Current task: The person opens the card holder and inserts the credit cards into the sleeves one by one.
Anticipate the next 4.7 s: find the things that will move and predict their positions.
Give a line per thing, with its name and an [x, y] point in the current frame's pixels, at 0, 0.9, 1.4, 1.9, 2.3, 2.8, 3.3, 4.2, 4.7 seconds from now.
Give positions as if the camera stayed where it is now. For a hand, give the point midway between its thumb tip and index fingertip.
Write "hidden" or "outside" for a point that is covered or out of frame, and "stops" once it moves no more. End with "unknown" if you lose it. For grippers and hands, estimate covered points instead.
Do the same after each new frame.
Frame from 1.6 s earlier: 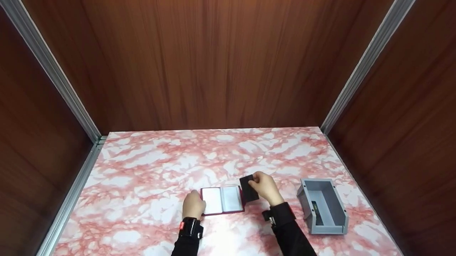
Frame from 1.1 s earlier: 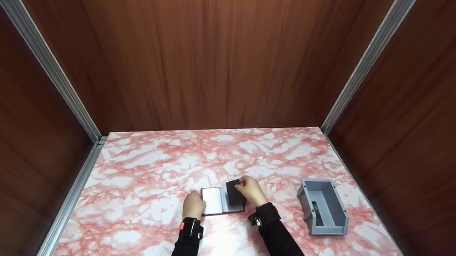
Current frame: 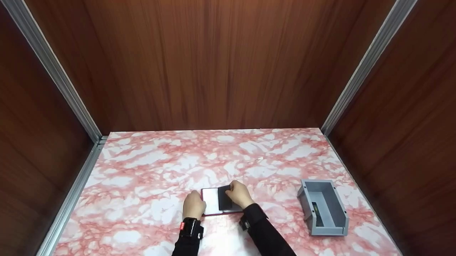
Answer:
plain black card: [226, 198] [225, 200] [224, 200] [218, 200] [213, 201] stops
right hand: [233, 189] [232, 190] [230, 190] [226, 190] [224, 190] [224, 191] [230, 185] [238, 183] [239, 185]

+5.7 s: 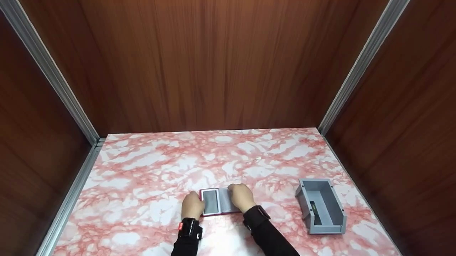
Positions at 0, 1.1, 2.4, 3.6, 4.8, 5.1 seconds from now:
right hand: [234, 188] [223, 190] [217, 196] [216, 196] [220, 190] [229, 186]

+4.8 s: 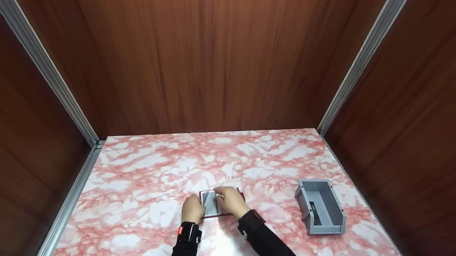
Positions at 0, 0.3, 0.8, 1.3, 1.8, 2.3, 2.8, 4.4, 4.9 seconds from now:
right hand: [220, 191] [228, 187] [251, 179] [272, 179] [296, 178] [313, 183] [315, 190] unknown

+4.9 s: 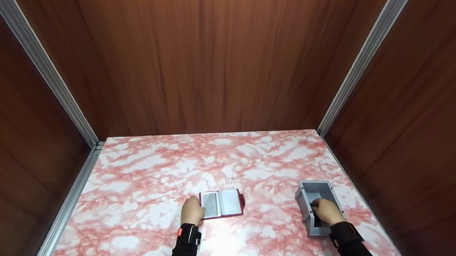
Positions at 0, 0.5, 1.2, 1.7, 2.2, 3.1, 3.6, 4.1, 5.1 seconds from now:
black VIP card: [315, 215] [315, 215] [315, 215] [315, 215] [315, 215] [315, 213] [316, 212] [316, 204] [316, 187]

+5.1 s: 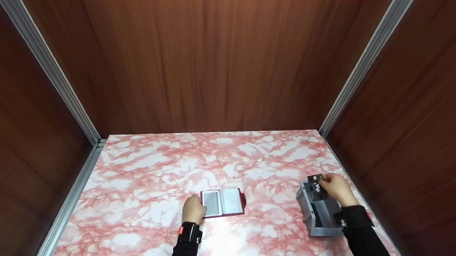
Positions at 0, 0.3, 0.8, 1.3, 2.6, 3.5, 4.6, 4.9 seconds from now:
black VIP card: [318, 187] [308, 183] [287, 181] [270, 185] [232, 195] [226, 199] stops
right hand: [324, 179] [314, 174] [294, 173] [276, 176] [239, 187] [234, 191] stops

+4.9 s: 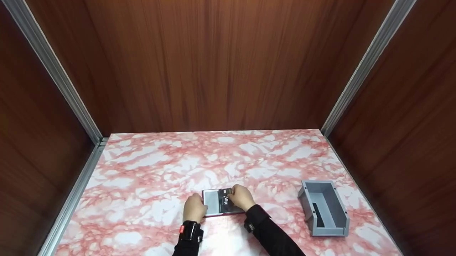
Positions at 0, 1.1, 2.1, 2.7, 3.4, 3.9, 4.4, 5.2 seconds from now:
black VIP card: [226, 201] [226, 196] [225, 200] [221, 201] [213, 202] stops
right hand: [235, 193] [235, 190] [233, 192] [229, 192] [224, 193] [225, 193] [235, 183] [240, 187]

